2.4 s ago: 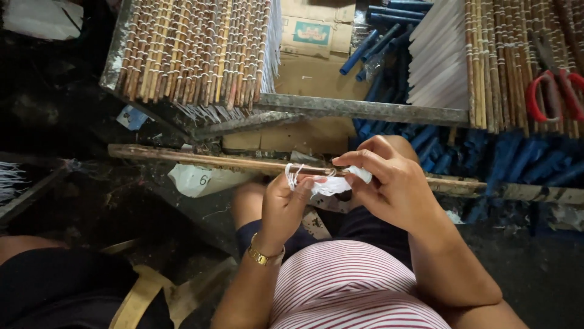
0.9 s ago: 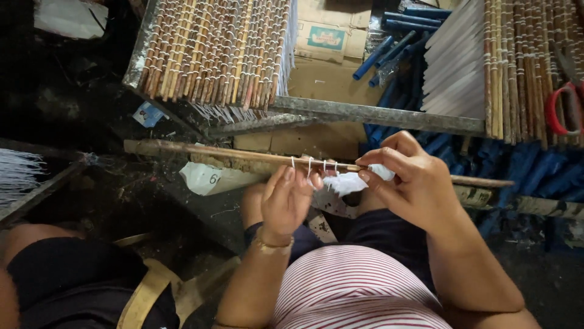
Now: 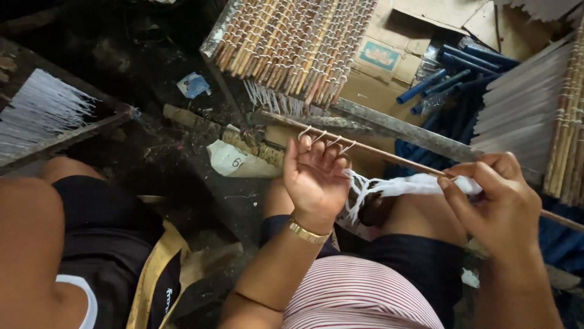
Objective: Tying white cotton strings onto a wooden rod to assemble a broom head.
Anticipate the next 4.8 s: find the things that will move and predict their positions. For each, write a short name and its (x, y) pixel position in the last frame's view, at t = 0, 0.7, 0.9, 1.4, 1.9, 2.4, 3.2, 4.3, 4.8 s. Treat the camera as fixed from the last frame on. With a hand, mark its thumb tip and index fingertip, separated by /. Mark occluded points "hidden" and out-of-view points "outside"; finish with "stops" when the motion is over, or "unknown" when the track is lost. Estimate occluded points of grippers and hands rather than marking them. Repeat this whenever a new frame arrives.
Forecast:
wooden rod with white strings: (415, 165) (417, 142) (417, 135) (346, 151) (338, 152) (334, 148) (334, 147) (326, 145) (341, 152)
bundle of white cotton strings: (415, 186) (434, 176) (440, 173) (401, 188) (402, 191) (411, 188) (403, 188) (407, 188) (403, 185)
left hand: (293, 139)/(305, 148) (296, 163)/(302, 172) (370, 162)/(367, 165) (375, 168)/(386, 160) (397, 191)/(395, 180) (394, 192)/(395, 189) (396, 197)/(388, 188) (377, 182)/(391, 184) (361, 176)/(365, 162)

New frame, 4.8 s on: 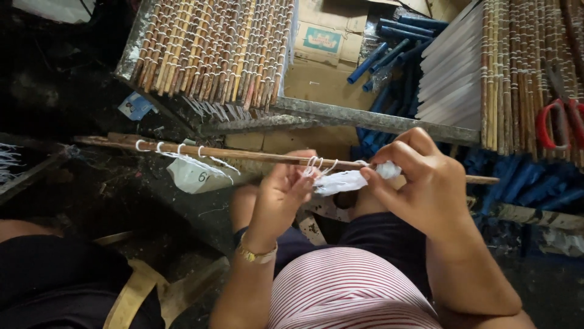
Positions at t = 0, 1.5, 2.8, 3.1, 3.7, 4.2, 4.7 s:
wooden rod with white strings: (285, 159) (293, 150) (255, 146) (185, 143) (194, 132) (185, 138) (179, 131)
left hand: (311, 178)/(313, 162) (223, 157)/(240, 161) (315, 150)/(325, 143) (347, 174)/(347, 161) (309, 170)/(315, 165) (342, 173)/(356, 166) (354, 178)/(357, 170)
right hand: (362, 167)/(374, 164) (365, 165)/(371, 162) (382, 166)/(378, 154) (381, 159)/(365, 155) (375, 160)/(363, 155) (371, 165)/(356, 159) (365, 165)/(357, 157)

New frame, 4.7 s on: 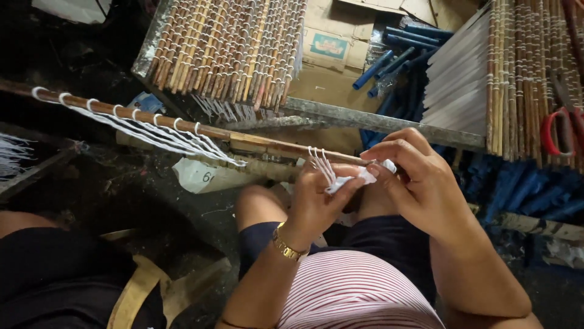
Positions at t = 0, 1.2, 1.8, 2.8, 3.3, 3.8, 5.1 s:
wooden rod with white strings: (192, 127) (221, 130) (201, 138) (285, 95) (265, 116) (193, 140) (187, 125)
bundle of white cotton strings: (360, 176) (360, 178) (357, 184) (418, 156) (397, 157) (369, 180) (363, 181)
left hand: (360, 178)/(363, 171) (313, 169)/(318, 163) (297, 171)/(298, 169) (262, 162)/(278, 179) (347, 163)/(356, 157) (361, 176)/(362, 161) (345, 177)/(346, 177)
right hand: (373, 165)/(364, 157) (398, 165)/(371, 151) (373, 165)/(369, 154) (446, 126)/(451, 117) (414, 145)/(410, 126) (395, 165)/(381, 157) (385, 169)/(368, 157)

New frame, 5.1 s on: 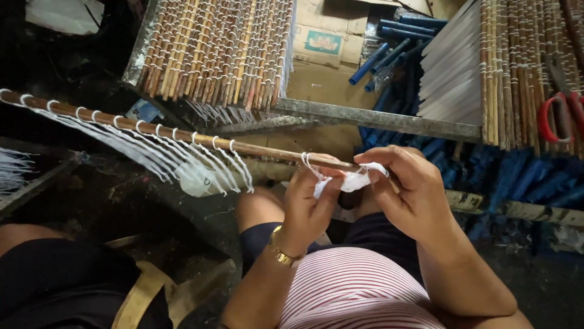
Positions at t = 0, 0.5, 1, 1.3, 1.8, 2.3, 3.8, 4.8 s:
wooden rod with white strings: (173, 133) (168, 132) (183, 141) (178, 141) (159, 124) (230, 112) (183, 130) (178, 113)
bundle of white cotton strings: (354, 180) (354, 181) (356, 179) (361, 180) (353, 179) (374, 163) (348, 179) (355, 171)
left hand: (337, 177)/(338, 177) (345, 172)/(345, 170) (312, 171)/(312, 170) (297, 169)/(292, 176) (261, 153)/(276, 171) (263, 159)/(285, 180) (328, 164)/(325, 167) (349, 170)/(339, 181)
right hand: (374, 168)/(356, 157) (369, 166)/(355, 157) (367, 170)/(369, 161) (366, 167)/(368, 158) (360, 164)/(360, 158) (397, 140)/(403, 139) (361, 166)/(357, 156) (371, 162)/(363, 146)

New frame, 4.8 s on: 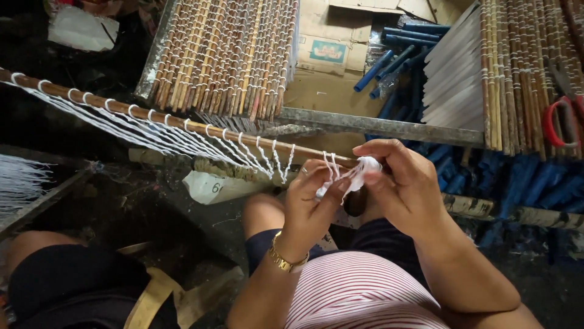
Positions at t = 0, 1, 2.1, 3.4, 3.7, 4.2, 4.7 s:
wooden rod with white strings: (182, 123) (177, 126) (160, 190) (175, 173) (173, 167) (173, 160) (180, 151)
bundle of white cotton strings: (354, 177) (352, 179) (398, 201) stops
left hand: (347, 176)/(338, 187) (320, 173)/(335, 177) (227, 198)/(254, 204) (343, 190)/(346, 187) (346, 189)/(343, 183) (316, 183)/(316, 172) (318, 177)/(326, 197)
right hand: (368, 167)/(360, 153) (356, 168)/(356, 156) (465, 191)/(476, 181) (357, 186)/(362, 167) (371, 168)/(363, 164) (365, 175)/(364, 164) (377, 173)/(364, 163)

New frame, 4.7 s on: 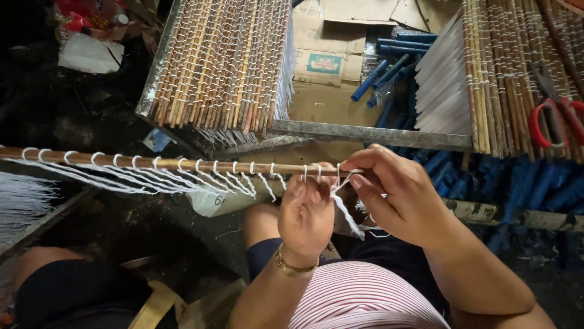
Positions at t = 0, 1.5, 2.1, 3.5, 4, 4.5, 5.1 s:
wooden rod with white strings: (172, 164) hidden (354, 28) (284, 48) stops
bundle of white cotton strings: (393, 206) (393, 206) (393, 206) (393, 206) (405, 201) (395, 198) (310, 159)
bare wooden rod: hidden hidden hidden hidden hidden outside (438, 180)
left hand: (303, 183)/(311, 203) (309, 216)/(310, 223) (311, 220)/(311, 225) (305, 219)/(307, 224) (405, 207)/(400, 195) (424, 202)/(431, 188) (293, 146)/(301, 130)
right hand: (356, 177)/(344, 169) outside (397, 96)/(392, 78) outside outside (561, 198)/(554, 184) (543, 201)/(534, 168)

